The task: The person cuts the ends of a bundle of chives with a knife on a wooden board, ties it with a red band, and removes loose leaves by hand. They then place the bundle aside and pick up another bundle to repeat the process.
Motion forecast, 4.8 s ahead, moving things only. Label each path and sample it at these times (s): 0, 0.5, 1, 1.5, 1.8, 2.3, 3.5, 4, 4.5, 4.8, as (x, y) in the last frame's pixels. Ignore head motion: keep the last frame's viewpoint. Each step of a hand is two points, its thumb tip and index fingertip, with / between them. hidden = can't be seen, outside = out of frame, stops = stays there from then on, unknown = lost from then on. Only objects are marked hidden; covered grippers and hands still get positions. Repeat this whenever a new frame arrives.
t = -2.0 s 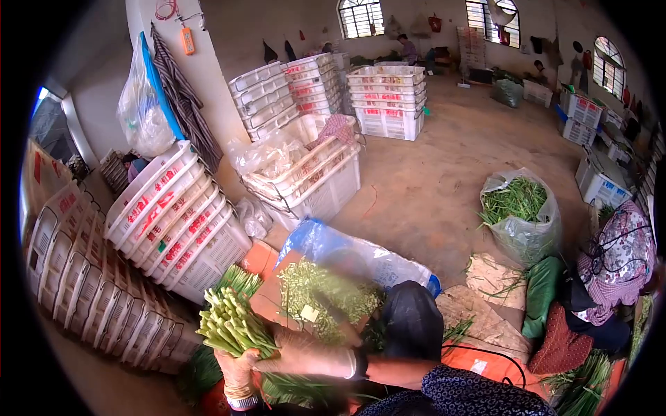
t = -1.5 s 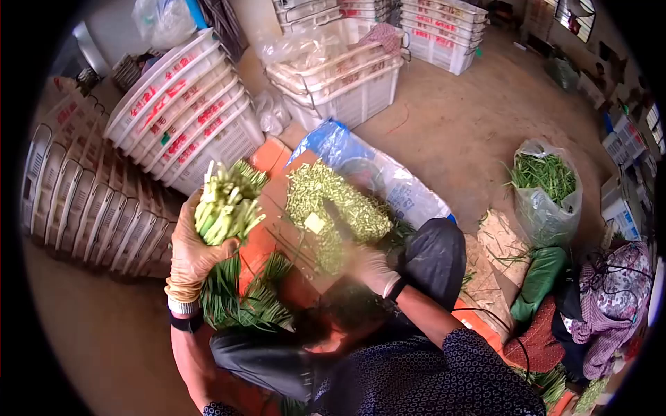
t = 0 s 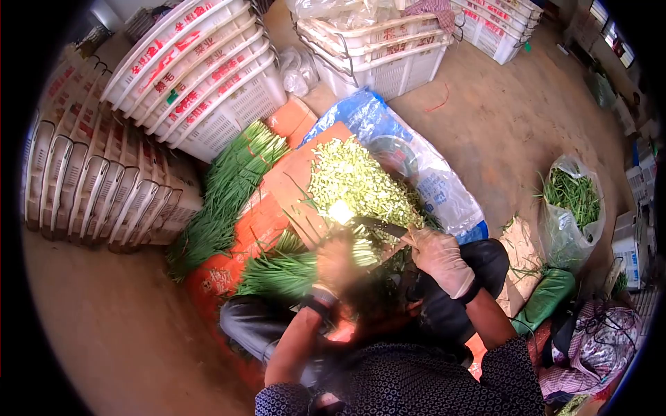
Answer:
chive bundle tied with red band: (312, 268) (310, 270) (317, 253) (321, 255) (323, 253) (319, 256) (330, 252) (334, 258) (304, 277) (343, 275)
dark-bladed knife: (389, 229) (362, 208) (397, 255) (389, 260) (388, 257) (387, 254) (375, 245) hidden hidden hidden
left hand: (369, 262)/(350, 234) (370, 269)/(343, 224) (356, 245)/(334, 216) (360, 246)/(343, 220) (360, 244)/(345, 219) (358, 244)/(342, 219) (359, 246)/(343, 219) (348, 261)/(320, 216) (298, 277)/(295, 222) (274, 261)/(291, 200)
right hand: (413, 248)/(412, 227) (384, 219)/(384, 209) (404, 267)/(409, 247) (394, 269)/(398, 254) (397, 268)/(401, 256) (394, 269)/(401, 253) (375, 253)/(382, 255) (382, 273)/(393, 270) (321, 309)/(309, 249) (333, 289)/(342, 241)

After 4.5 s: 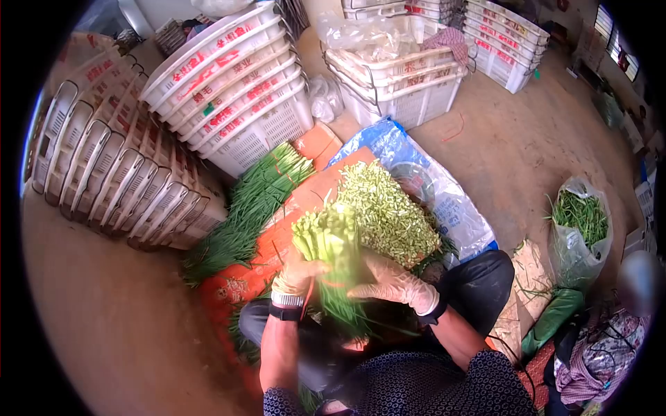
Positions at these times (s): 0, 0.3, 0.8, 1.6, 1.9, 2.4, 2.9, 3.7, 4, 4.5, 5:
chive bundle tied with red band: (335, 268) (369, 269) (389, 279) (376, 289) (365, 275) (376, 291) (379, 288) (381, 290) stops
left hand: (330, 266)/(329, 222) (318, 241)/(329, 201) (356, 201)/(359, 196) (365, 272)/(358, 246) (357, 264)/(352, 242) (365, 272)/(357, 240) (367, 269)/(361, 240) (372, 271)/(366, 244) (385, 276)/(375, 247) (395, 276)/(375, 242) (400, 282)/(375, 235)
right hand: (348, 297)/(340, 246) (360, 281)/(369, 240) (376, 291)/(392, 255) (384, 254)/(395, 244) (371, 375)/(365, 361) (389, 272)/(391, 264) (396, 299)/(404, 286) (395, 271)/(399, 257) (402, 264)/(403, 261) (402, 274)/(405, 268) (424, 299)/(426, 296)

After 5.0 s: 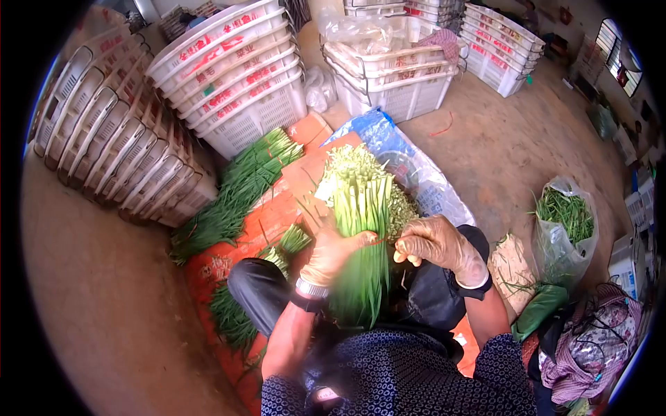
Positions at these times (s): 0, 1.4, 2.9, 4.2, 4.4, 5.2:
chive bundle tied with red band: (362, 245) (310, 215) (316, 221) (340, 231) (329, 235) (310, 239)
long loose chive leaf: hidden hidden hidden (330, 215) (298, 246) (346, 252)
left hand: (375, 237)/(353, 195) (307, 220)/(317, 210) (301, 222)/(314, 206) (318, 240)/(338, 228) (309, 234)/(334, 222) (292, 232)/(321, 223)
right hand: (395, 245)/(399, 248) (380, 232)/(375, 210) (374, 285)/(378, 272) (371, 264)/(352, 244) (366, 271)/(352, 256) (407, 233)/(401, 236)

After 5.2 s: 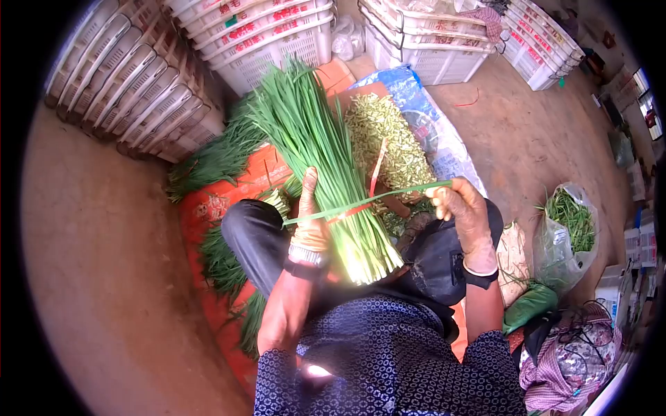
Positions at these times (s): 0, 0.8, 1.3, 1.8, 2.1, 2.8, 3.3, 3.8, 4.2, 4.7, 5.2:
chive bundle tied with red band: (328, 179) (305, 173) (288, 165) (288, 169) (288, 171) (297, 169) (324, 163) (359, 152) (359, 152) (382, 161) (383, 171)
long loose chive leaf: (369, 200) (325, 229) (488, 245) hidden hidden hidden hidden hidden hidden hidden hidden
left hand: (310, 168)/(342, 164) (287, 179)/(319, 156) (264, 165)/(285, 150) (267, 168)/(290, 149) (268, 170)/(290, 152) (299, 169)/(300, 160) (330, 193)/(345, 166) (343, 181)/(334, 161) (356, 188)/(345, 171) (377, 197)/(361, 175) (381, 200)/(366, 177)
right hand: (441, 190)/(432, 193) (370, 267)/(375, 254) (521, 261)/(522, 251) (369, 247)/(361, 222) (380, 276)/(381, 268) (369, 282)/(374, 271) (369, 220)/(391, 161) (377, 177)/(387, 147) (399, 169)/(414, 131) (418, 112)/(398, 84) (412, 136)/(383, 105)

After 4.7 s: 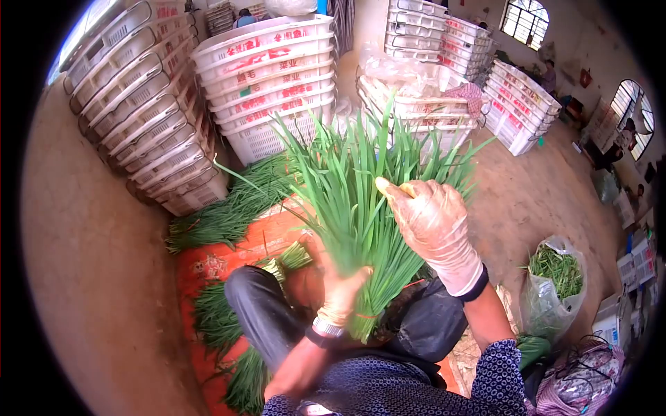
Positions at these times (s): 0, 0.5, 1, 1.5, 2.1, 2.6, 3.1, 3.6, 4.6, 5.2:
left hand: (368, 268)/(355, 251) (371, 272)/(359, 253) (371, 273)/(359, 252) (373, 274)/(361, 253) (373, 275)/(363, 257) (364, 275)/(358, 256) (366, 279)/(359, 261) (368, 281)/(361, 266) (368, 278)/(357, 259) (359, 276)/(352, 260)
right hand: (400, 203)/(387, 183) (395, 222)/(375, 201) (394, 231)/(389, 213) (398, 235)/(399, 233) (375, 250)/(376, 234) (388, 267)/(388, 257) (411, 211)/(412, 195) (405, 215)/(405, 189) (427, 203)/(421, 179) (479, 178)/(494, 145)

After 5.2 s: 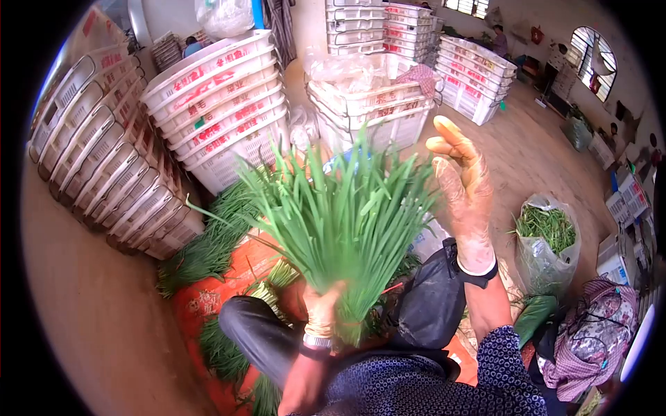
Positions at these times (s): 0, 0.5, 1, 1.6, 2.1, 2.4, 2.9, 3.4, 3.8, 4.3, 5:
right hand: (432, 162)/(442, 125) (444, 183)/(443, 158) (444, 185)/(444, 167) (465, 171)/(464, 166) (448, 187)/(435, 164) (439, 194)/(429, 181) (467, 150)/(450, 165) (401, 240)/(396, 226) (421, 213)/(419, 206) (410, 205)/(409, 192) (413, 220)/(414, 208)

